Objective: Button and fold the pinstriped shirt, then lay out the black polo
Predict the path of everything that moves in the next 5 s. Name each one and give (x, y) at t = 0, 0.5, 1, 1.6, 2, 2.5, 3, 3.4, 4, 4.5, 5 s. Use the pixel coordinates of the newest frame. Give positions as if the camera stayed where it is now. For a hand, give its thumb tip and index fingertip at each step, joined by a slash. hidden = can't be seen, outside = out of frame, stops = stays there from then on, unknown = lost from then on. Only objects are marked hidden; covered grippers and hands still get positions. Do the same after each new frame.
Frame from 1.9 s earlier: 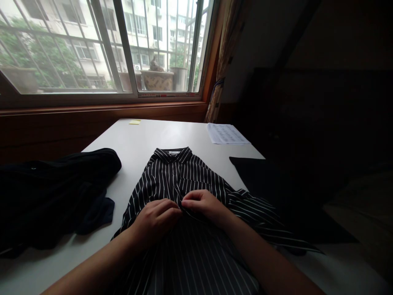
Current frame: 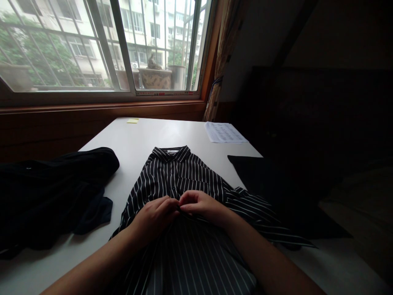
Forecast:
left hand: (177, 212)/(179, 207) (175, 210)/(177, 208) (175, 212)/(178, 212) (175, 214)/(179, 214) (177, 213)/(178, 211) (177, 211)/(179, 207) (176, 210)/(176, 211) (176, 210)/(176, 212) (174, 208)/(174, 212) (172, 207)/(171, 210) (170, 205)/(168, 210)
right hand: (181, 210)/(179, 207) (184, 219)/(181, 205) (184, 211)/(184, 200) (183, 208)/(184, 202) (182, 208)/(183, 203) (182, 209)/(182, 204) (181, 206)/(182, 203) (182, 206)/(183, 203) (181, 207)/(183, 205) (180, 218)/(183, 211) (181, 213)/(181, 210)

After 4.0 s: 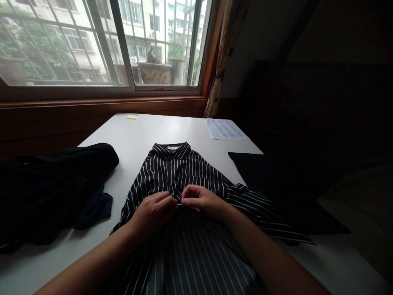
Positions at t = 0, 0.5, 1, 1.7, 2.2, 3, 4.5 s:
left hand: (175, 204)/(175, 208) (173, 203)/(172, 206) (170, 201)/(168, 206) (170, 201)/(169, 205) (172, 202)/(178, 195) (171, 203)/(174, 202) (173, 204)/(175, 205)
right hand: (182, 203)/(183, 201) (181, 214)/(183, 206) (182, 209)/(182, 206) (179, 213)/(179, 211) (179, 213)/(179, 212) (181, 199)/(181, 201) (182, 204)/(178, 202)

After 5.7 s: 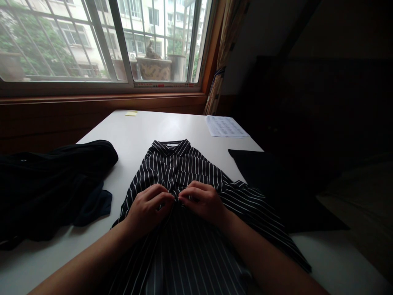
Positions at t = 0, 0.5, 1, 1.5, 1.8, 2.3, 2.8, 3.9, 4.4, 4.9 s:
left hand: (171, 200)/(175, 200) (168, 195)/(171, 195) (167, 195)/(171, 195) (162, 189)/(166, 190) (162, 188)/(165, 188) (164, 190)/(168, 190) (165, 192)/(169, 193) (163, 191)/(167, 191) (159, 185)/(162, 187) (154, 179)/(154, 180)
right hand: (182, 199)/(180, 198) (179, 210)/(179, 202) (184, 196)/(183, 197) (185, 196)/(186, 198) (182, 198)/(181, 200) (177, 203)/(171, 197) (176, 209)/(172, 205) (178, 207)/(174, 205) (179, 206)/(177, 199) (184, 196)/(183, 196)

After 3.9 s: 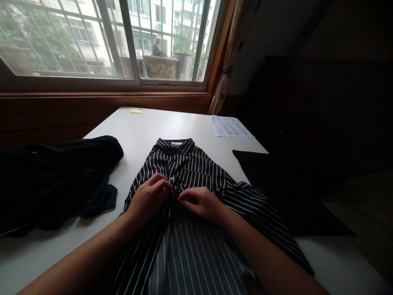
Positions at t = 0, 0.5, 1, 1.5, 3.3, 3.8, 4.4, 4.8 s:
left hand: (167, 188)/(171, 189) (164, 182)/(167, 184) (159, 176)/(158, 177) (159, 177)/(159, 177) (152, 218)/(157, 222) (157, 217)/(156, 222) (168, 219)/(166, 222) (166, 213)/(172, 210)
right hand: (182, 204)/(178, 203) (183, 204)/(181, 197) (188, 194)/(188, 194) (190, 191)/(193, 195) (192, 188)/(193, 190) (192, 185)/(193, 189) (191, 186)/(194, 190) (190, 188)/(192, 193)

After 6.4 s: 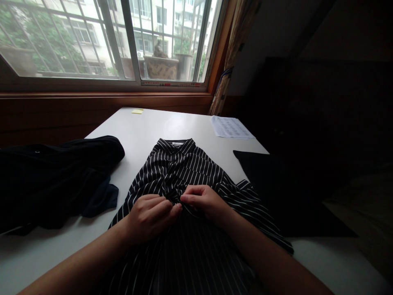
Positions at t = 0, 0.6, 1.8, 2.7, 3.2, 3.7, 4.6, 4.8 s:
left hand: (177, 211)/(180, 211) (177, 208)/(178, 211) (177, 206)/(180, 201) (175, 207)/(175, 206) stops

